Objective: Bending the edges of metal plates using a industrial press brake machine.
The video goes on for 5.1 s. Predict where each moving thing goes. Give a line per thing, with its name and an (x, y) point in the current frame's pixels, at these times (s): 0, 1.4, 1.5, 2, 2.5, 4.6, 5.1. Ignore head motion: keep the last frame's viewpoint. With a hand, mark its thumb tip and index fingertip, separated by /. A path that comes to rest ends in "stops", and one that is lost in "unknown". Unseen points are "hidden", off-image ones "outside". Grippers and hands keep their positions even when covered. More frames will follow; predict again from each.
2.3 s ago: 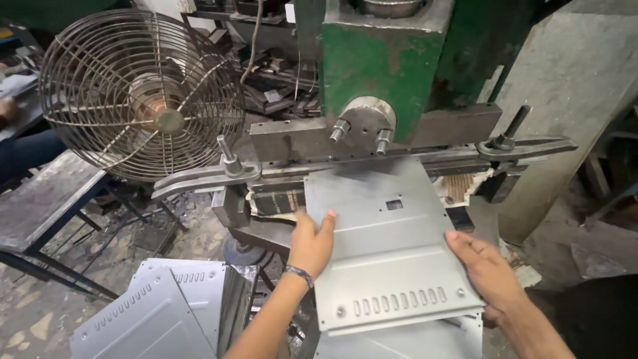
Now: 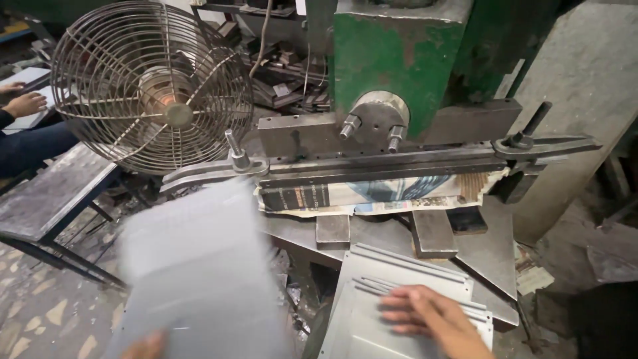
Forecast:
vented grey metal plate: hidden (400, 235) (399, 233) (380, 329) (397, 228) (405, 339) (405, 339)
vented grey metal plate: (176, 305) (176, 305) (176, 305) (176, 305) (176, 305) hidden (355, 256)
right hand: (422, 287)/(402, 291) (445, 222)/(434, 225) (443, 229)/(430, 229) (395, 305)/(392, 271) (443, 209)/(436, 216) (491, 287)/(479, 289) (423, 249)/(405, 258)

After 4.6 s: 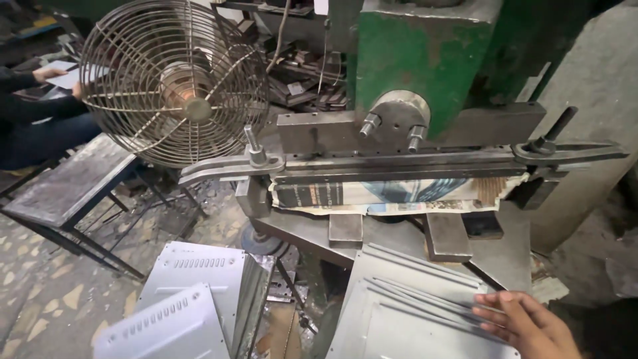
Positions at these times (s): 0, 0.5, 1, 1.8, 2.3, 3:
vented grey metal plate: hidden (380, 253) (421, 237) (405, 259) (412, 293) (418, 234)
right hand: (511, 297)/(497, 299) (442, 253)/(423, 262) (468, 229)/(456, 234) (459, 254)/(493, 220) (429, 276)/(432, 273) (464, 212)/(457, 222)

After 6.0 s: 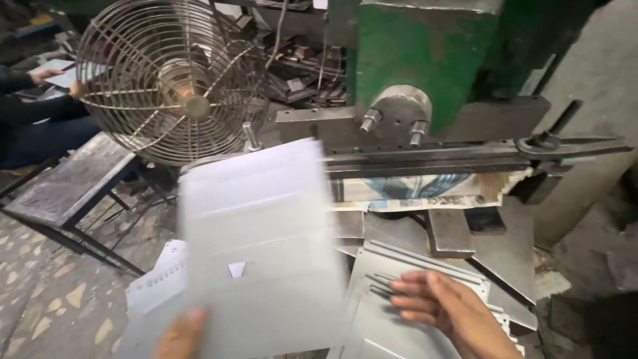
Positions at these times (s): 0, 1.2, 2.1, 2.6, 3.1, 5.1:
vented grey metal plate: hidden (426, 229) (420, 250) (423, 290) (420, 224) (417, 329)
vented grey metal plate: (159, 311) (159, 311) (159, 311) (159, 311) (159, 311) (208, 278)
right hand: (434, 274)/(410, 283) (472, 224)/(462, 229) (472, 246)/(490, 224) (429, 261)/(425, 261) (459, 203)/(452, 215) (447, 267)/(428, 277)

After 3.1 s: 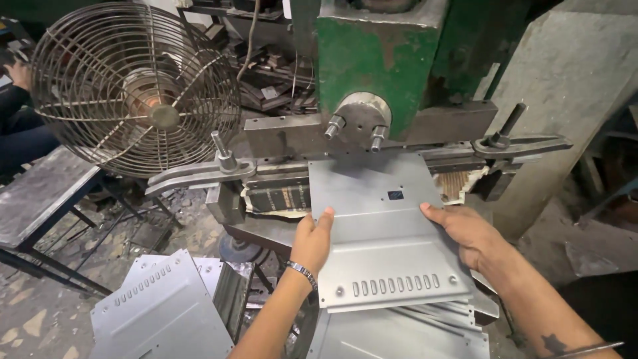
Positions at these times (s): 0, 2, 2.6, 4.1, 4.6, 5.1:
vented grey metal plate: (385, 229) (385, 332) stops
vented grey metal plate: (161, 315) (178, 296) (387, 230) (373, 332) (384, 226) (386, 231)
left hand: (329, 209)/(333, 213) outside/(160, 345) (334, 238)/(344, 238) (362, 312)/(345, 288) (326, 206)/(327, 213) (325, 203)/(334, 206)
right hand: (424, 207)/(418, 218) (415, 269)/(397, 280) (435, 222)/(424, 232) (380, 328)/(398, 320) (425, 198)/(414, 212) (425, 197)/(416, 205)

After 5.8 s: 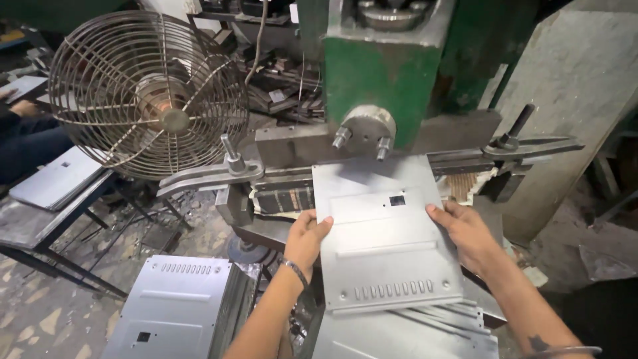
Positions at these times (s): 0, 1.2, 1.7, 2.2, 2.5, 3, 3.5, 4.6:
vented grey metal plate: (385, 233) (393, 340) stops
vented grey metal plate: (169, 311) (169, 311) (251, 285) (335, 259) (386, 243) (398, 238) (397, 245) (392, 233)
right hand: (431, 208)/(424, 211) (523, 295)/(506, 295) (485, 307)/(471, 312) (430, 296)/(411, 305) (443, 233)/(429, 240) (446, 226)/(434, 233) (443, 230)/(432, 232) (435, 215)/(424, 224)

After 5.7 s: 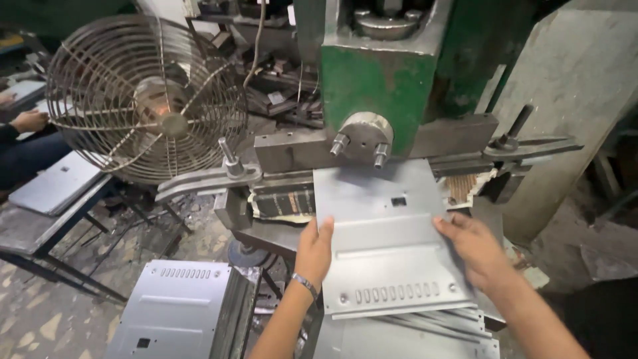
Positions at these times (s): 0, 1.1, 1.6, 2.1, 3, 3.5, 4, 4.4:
vented grey metal plate: (389, 239) (384, 343) (384, 343) (384, 343) (384, 343) (384, 343) hidden hidden
vented grey metal plate: (171, 314) (171, 314) (193, 312) (206, 312) (394, 241) (392, 243) (383, 261) (382, 305)
right hand: (436, 221)/(430, 223) (485, 272)/(469, 276) (462, 281)/(447, 287) (420, 284)/(402, 295) (439, 222)/(432, 229) (437, 223)/(430, 227) (424, 270)/(436, 253) (404, 284)/(398, 279)

